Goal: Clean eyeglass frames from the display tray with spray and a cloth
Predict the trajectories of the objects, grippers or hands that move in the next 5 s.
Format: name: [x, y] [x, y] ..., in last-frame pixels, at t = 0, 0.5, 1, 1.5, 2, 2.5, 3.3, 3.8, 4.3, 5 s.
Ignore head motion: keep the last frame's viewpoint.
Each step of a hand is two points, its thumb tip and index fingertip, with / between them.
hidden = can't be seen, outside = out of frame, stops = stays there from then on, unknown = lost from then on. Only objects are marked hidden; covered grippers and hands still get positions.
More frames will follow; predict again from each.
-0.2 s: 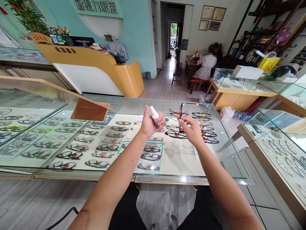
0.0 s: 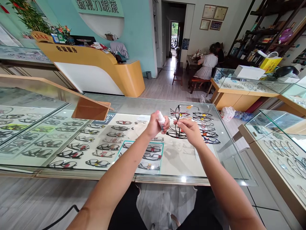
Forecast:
black round eyeglasses: [178, 120] [174, 124] [180, 118] [182, 118] [181, 118] [182, 117] [183, 117] [178, 123] [175, 125] [175, 126]
small white spray bottle: [162, 121] [166, 125] [171, 130] [143, 110] [135, 112] stops
beige cleaning cloth: [139, 131] [139, 131] [139, 131] [139, 131] [139, 131] [145, 130] [158, 117] [168, 122] [164, 126] [167, 125]
left hand: [159, 108]/[164, 126] [169, 115]/[168, 127] [176, 121]/[172, 133] [149, 110]/[148, 110] [140, 112]/[138, 113] [154, 118]/[150, 115] [154, 106]/[153, 110] [169, 115]/[172, 120] [172, 117]/[172, 123] [177, 121]/[171, 122]
right hand: [177, 123]/[175, 125] [175, 125]/[173, 129] [181, 120]/[177, 121] [183, 118]/[179, 119] [182, 119]/[177, 119] [183, 118]/[179, 120] [184, 118]/[179, 120] [179, 121]/[174, 126] [175, 125]/[171, 129] [174, 127]/[170, 133]

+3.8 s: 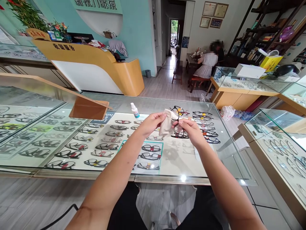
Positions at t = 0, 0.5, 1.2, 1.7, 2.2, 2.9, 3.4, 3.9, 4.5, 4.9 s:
beige cleaning cloth: [167, 123] [161, 126] [164, 126] [164, 127] [164, 127] [165, 128] [163, 129] [164, 127] [164, 128] [165, 123]
left hand: [168, 114]/[171, 119] [172, 116]/[172, 122] [176, 120]/[170, 122] [173, 119]/[174, 119] [175, 121]/[173, 122] [175, 121]/[174, 121] [172, 116]/[171, 122] [175, 121]/[173, 121] [172, 116]/[171, 122] [175, 123]/[172, 122]
right hand: [178, 121]/[174, 126] [175, 124]/[170, 129] [173, 126]/[169, 132] [177, 123]/[172, 129] [176, 123]/[171, 129] [177, 122]/[173, 130] [176, 124]/[172, 132] [177, 123]/[172, 130] [173, 125]/[170, 133] [176, 125]/[171, 133]

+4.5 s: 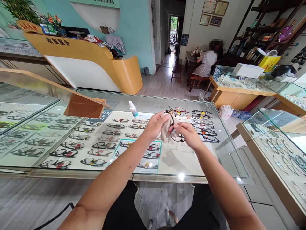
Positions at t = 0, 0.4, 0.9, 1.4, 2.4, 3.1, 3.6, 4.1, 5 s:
black round eyeglasses: [173, 126] [175, 125] [176, 125] [173, 127] [175, 125] [183, 116] [182, 117] [183, 116] [179, 117]
beige cleaning cloth: [166, 129] [167, 125] [168, 127] [165, 129] [167, 126] [169, 126] [174, 138] stops
left hand: [171, 115]/[170, 122] [174, 122]/[172, 121] [173, 122]/[173, 121] [170, 115]/[171, 121] [175, 119]/[172, 120] [167, 111]/[171, 115] [176, 120]/[179, 128] [182, 125]/[183, 125] [179, 121]/[180, 123]
right hand: [173, 125]/[169, 133] [175, 124]/[171, 132] [177, 123]/[173, 130] [172, 127]/[168, 134] [176, 124]/[171, 130] [186, 116]/[179, 120] [184, 117]/[178, 120] [185, 116]/[179, 120] [179, 120]/[179, 129]

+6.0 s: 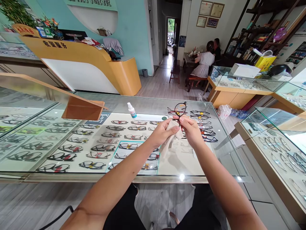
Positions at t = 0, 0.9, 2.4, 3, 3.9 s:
left hand: [181, 127]/[180, 120] [171, 114]/[176, 117] [176, 124]/[179, 119] [177, 123]/[181, 122] [175, 119]/[178, 121]
right hand: [180, 119]/[180, 127] [182, 117]/[179, 122] [185, 115]/[180, 115] [183, 116]/[177, 117] [177, 120]/[172, 121]

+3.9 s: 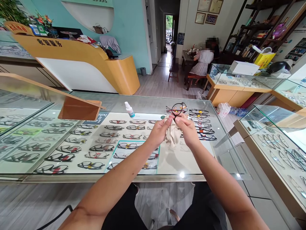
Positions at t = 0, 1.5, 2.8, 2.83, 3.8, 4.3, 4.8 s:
black round eyeglasses: [176, 116] [175, 119] [169, 125] [169, 124] [180, 115] [179, 118] [189, 110]
beige cleaning cloth: [172, 132] [165, 126] [162, 124] [162, 124] [145, 119] [120, 140] [120, 140]
left hand: [173, 118]/[176, 120] [162, 111]/[168, 116] [164, 112]/[167, 119] [165, 113]/[167, 119] [148, 106]/[147, 118] [165, 122]/[157, 101] [186, 119]/[178, 92]
right hand: [175, 119]/[170, 120] [177, 118]/[172, 123] [168, 126]/[166, 130] [169, 125]/[167, 129] [181, 117]/[177, 123] [181, 119]/[178, 127] [192, 101]/[192, 115]

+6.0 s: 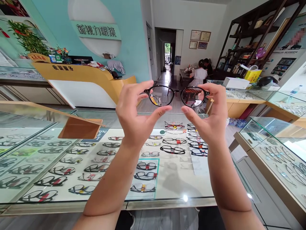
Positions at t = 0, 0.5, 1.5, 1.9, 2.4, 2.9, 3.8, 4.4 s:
left hand: [173, 112]/[153, 84] [174, 112]/[153, 85] [175, 107]/[153, 86] [171, 104]/[156, 85] [170, 102]/[151, 86] [170, 102]/[151, 88] [170, 100]/[156, 90] [171, 100]/[157, 91]
right hand: [183, 108]/[196, 86] [186, 104]/[197, 85] [185, 104]/[193, 89] [183, 101]/[196, 86] stops

